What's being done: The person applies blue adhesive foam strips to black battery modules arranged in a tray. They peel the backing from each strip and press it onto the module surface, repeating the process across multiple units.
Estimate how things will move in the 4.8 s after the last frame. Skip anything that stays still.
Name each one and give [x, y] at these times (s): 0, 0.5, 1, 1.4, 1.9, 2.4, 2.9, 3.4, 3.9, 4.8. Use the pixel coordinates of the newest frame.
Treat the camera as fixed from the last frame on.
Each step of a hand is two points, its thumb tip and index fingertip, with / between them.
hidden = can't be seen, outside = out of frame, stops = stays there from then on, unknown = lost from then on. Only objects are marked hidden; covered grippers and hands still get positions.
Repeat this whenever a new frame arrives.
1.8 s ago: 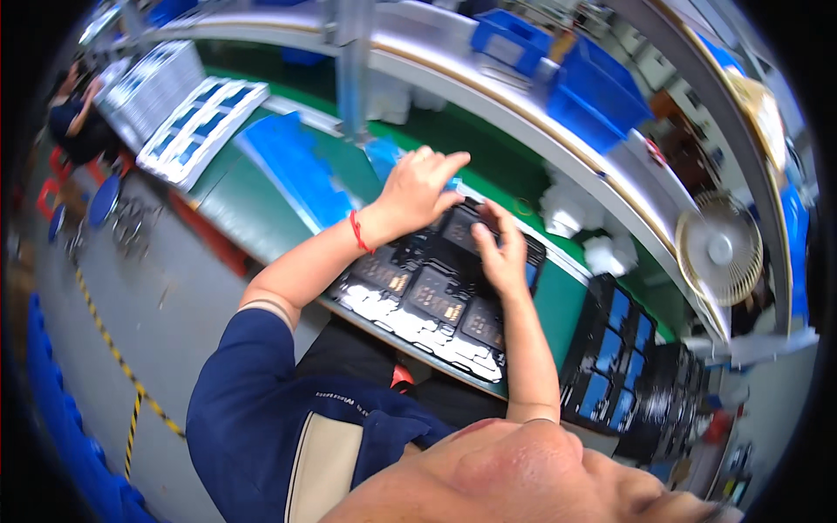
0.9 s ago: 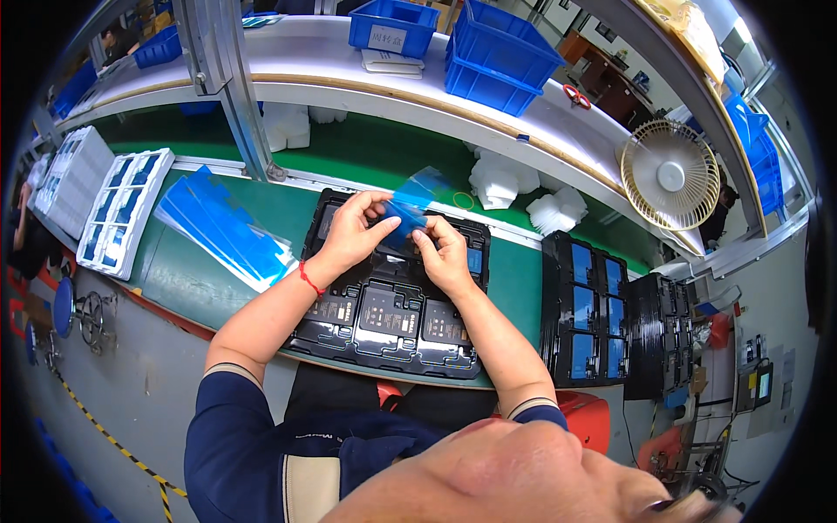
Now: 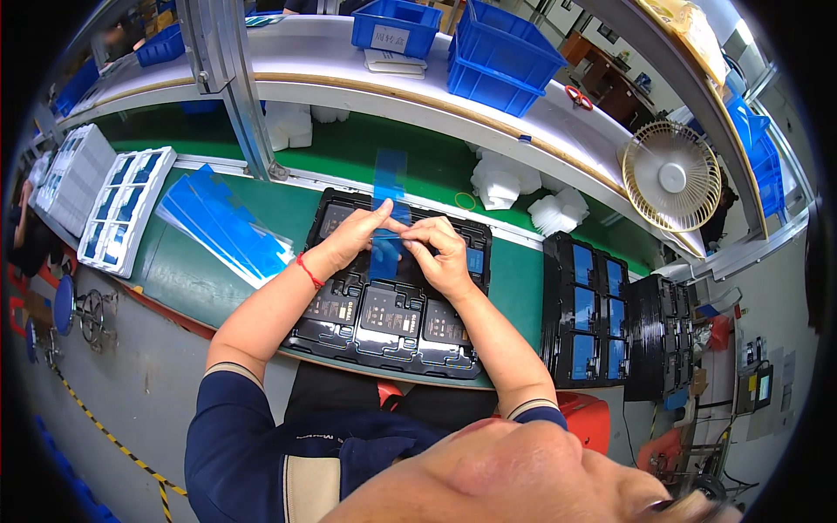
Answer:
clear backing sheet for blue strips: [388, 216] [317, 175] [372, 198] [325, 161] [289, 151] [294, 150] [295, 152] [306, 155] [379, 199] [402, 218]
blue adhesive strip: hidden hidden [404, 229] [416, 215] [405, 235] [404, 236] [405, 237] [402, 239] stops
left hand: [388, 201]/[406, 225] [355, 186]/[357, 176] [392, 221]/[392, 214] [344, 172]/[350, 158] [324, 169]/[330, 154] [327, 172]/[333, 158] [333, 174]/[336, 159] [344, 181]/[353, 167] [391, 266]/[413, 265] [401, 232]/[369, 249]
right hand: [409, 241]/[408, 235] [458, 208]/[475, 196] [417, 233]/[437, 195] [442, 221]/[448, 225] [433, 234]/[441, 241] [432, 236]/[440, 242] [431, 239]/[439, 245] [436, 234]/[453, 217] [420, 240]/[420, 213] [473, 211]/[468, 200]

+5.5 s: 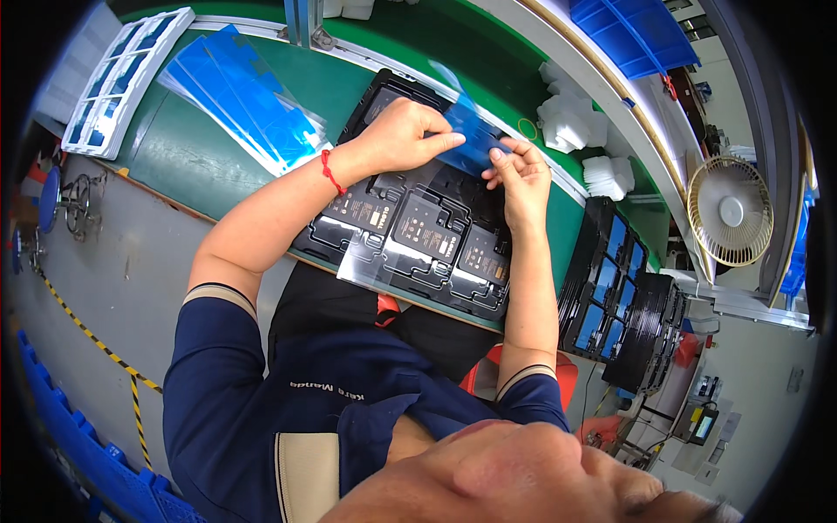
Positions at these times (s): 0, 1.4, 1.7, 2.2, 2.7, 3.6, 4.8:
clear backing sheet for blue strips: [438, 163] [398, 183] stops
blue adhesive strip: [471, 144] hidden [487, 257] stops
left hand: [459, 141]/[440, 142] [450, 112]/[436, 120] stops

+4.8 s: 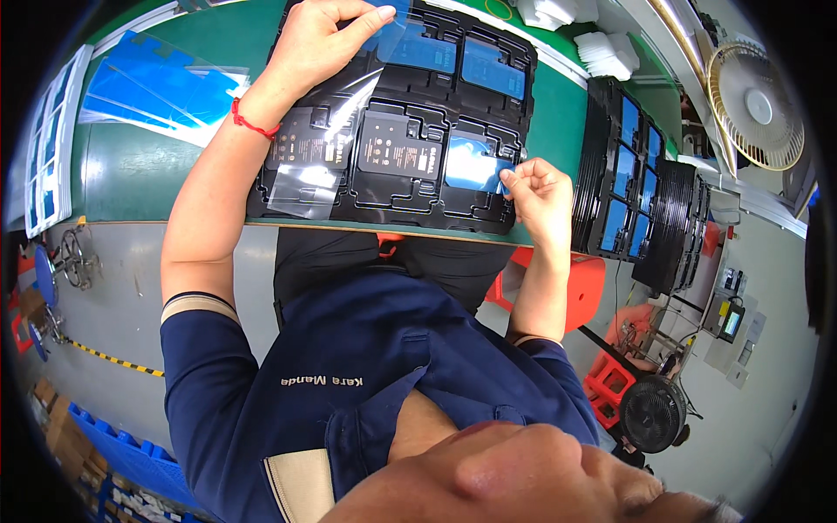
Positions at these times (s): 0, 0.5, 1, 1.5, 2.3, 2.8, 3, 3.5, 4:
right hand: [504, 174]/[511, 181] [533, 168]/[553, 155] [510, 200]/[508, 176] [507, 181]/[509, 175] [498, 184]/[502, 179] [518, 181]/[522, 179] [514, 171]/[518, 172] [507, 167]/[513, 171] [506, 168]/[509, 170]

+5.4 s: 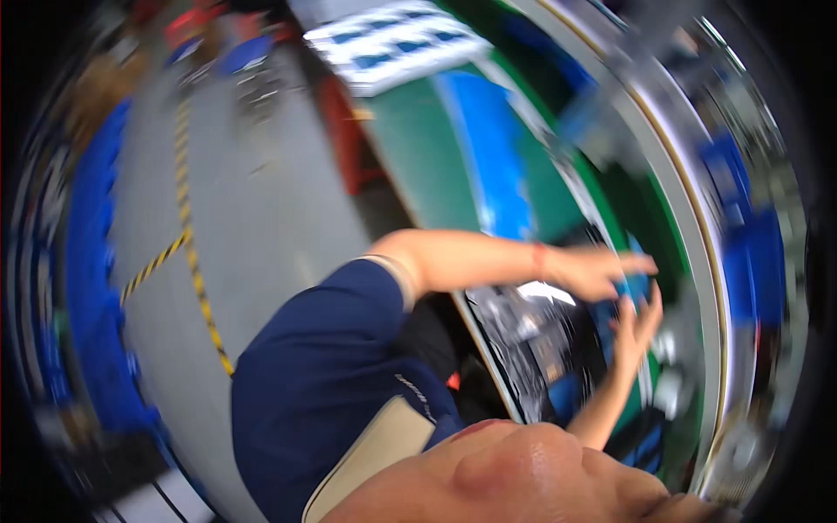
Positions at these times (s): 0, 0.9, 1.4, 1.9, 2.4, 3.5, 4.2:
clear backing sheet for blue strips: [634, 277] [645, 289] [587, 315] [544, 245] hidden hidden [623, 279]
blue adhesive strip: hidden hidden [617, 314] [616, 353] [552, 355] stops
left hand: [612, 291]/[651, 267] [629, 260]/[601, 255] [614, 293]/[606, 284] [617, 188]/[619, 155] [626, 219]/[636, 195] [626, 222]/[636, 202] [618, 290]/[651, 258]
right hand: [627, 300]/[652, 287] [684, 343]/[689, 336] [621, 312]/[653, 300] [620, 372]/[618, 377] [563, 370]/[561, 378] [554, 370]/[556, 375] [597, 311]/[622, 298]

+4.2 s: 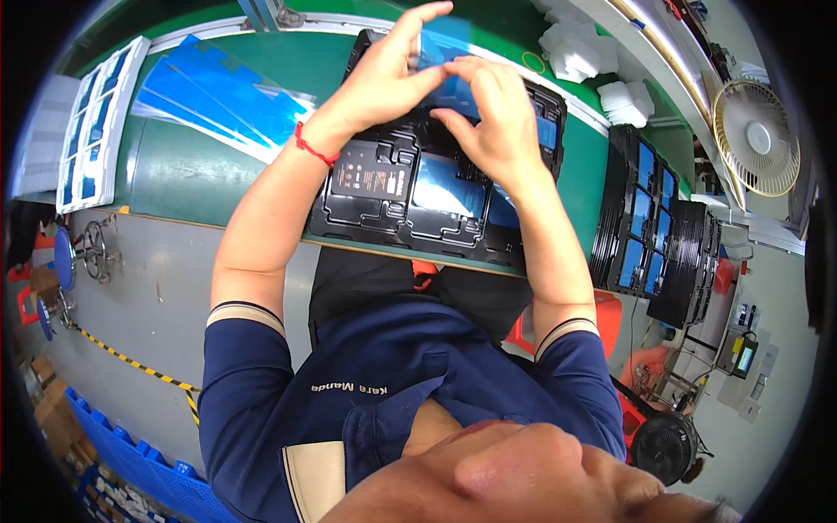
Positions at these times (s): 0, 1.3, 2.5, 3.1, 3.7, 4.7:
clear backing sheet for blue strips: [442, 52] [362, 44] [277, 61] [251, 78] [260, 76] [437, 73]
blue adhesive strip: [447, 59] [521, 66] [432, 62] [404, 73] [401, 74] hidden
left hand: [449, 67]/[452, 5] [366, 28]/[381, 21] [252, 32]/[246, 26] [322, 51]/[330, 30] [333, 54]/[345, 35] [445, 63]/[445, 47]
right hand: [451, 106]/[461, 72] [546, 79]/[538, 71] [462, 70]/[469, 76] [432, 76]/[441, 81] [432, 78]/[440, 83] [390, 119]/[402, 66]

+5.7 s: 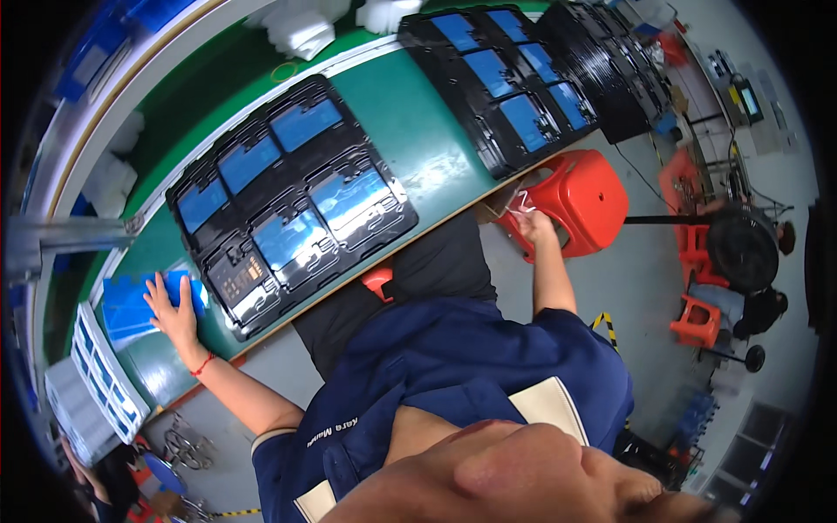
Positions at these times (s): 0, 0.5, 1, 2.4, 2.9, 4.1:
clear backing sheet for blue strips: [146, 301] [146, 301] [142, 308] [170, 231] [162, 204] [182, 200]
left hand: [183, 281]/[154, 274] [172, 285]/[150, 279] [152, 287]/[145, 284] [179, 194]/[170, 177] [181, 186]/[181, 157] [214, 195]/[210, 200]
right hand: [522, 207]/[517, 205] [501, 172]/[506, 178] [480, 218]/[487, 212] [220, 154]/[211, 154] [230, 184]/[216, 190] [227, 163]/[217, 139]

